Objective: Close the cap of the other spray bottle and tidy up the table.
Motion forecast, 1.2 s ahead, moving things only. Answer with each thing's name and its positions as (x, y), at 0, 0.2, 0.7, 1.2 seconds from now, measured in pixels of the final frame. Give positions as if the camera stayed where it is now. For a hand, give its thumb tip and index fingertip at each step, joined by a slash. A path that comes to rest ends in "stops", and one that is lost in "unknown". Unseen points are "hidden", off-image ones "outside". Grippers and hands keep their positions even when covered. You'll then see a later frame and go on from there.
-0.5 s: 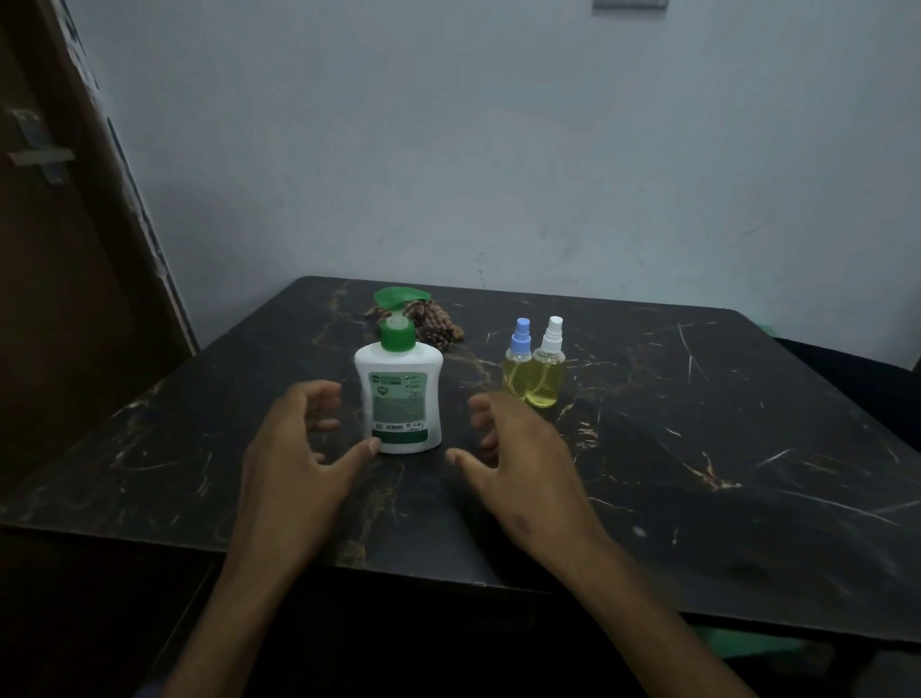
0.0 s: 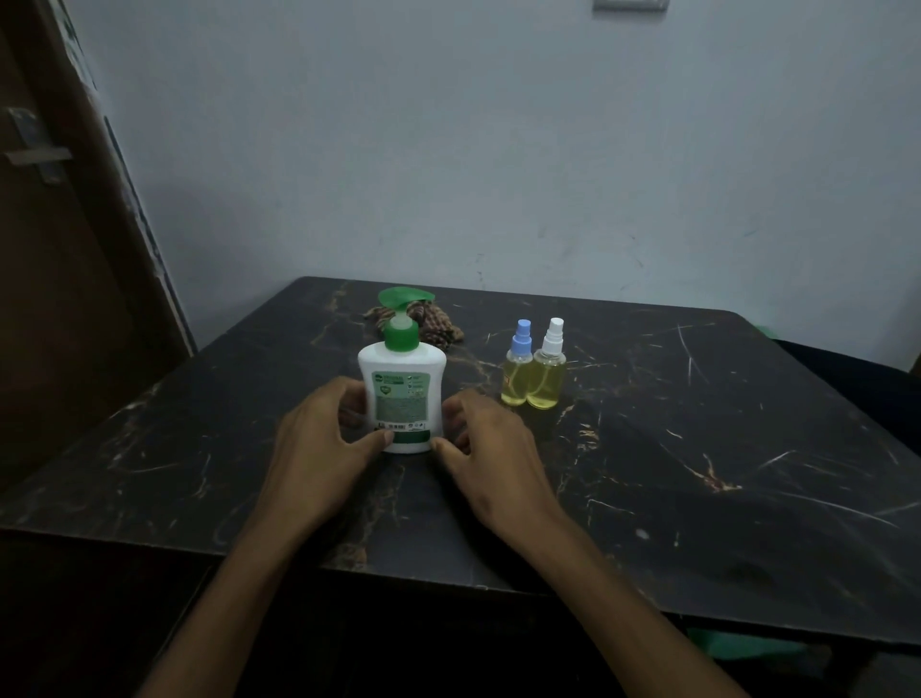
white soap bottle with green pump: (403, 391) (402, 385) (405, 354) (426, 343)
left hand: (391, 433)/(376, 401) (391, 425)/(379, 393) (394, 387)/(387, 358) (412, 380)/(406, 350)
right hand: (434, 438)/(442, 419) (431, 428)/(439, 413) (430, 390)/(437, 378) (447, 378)/(452, 361)

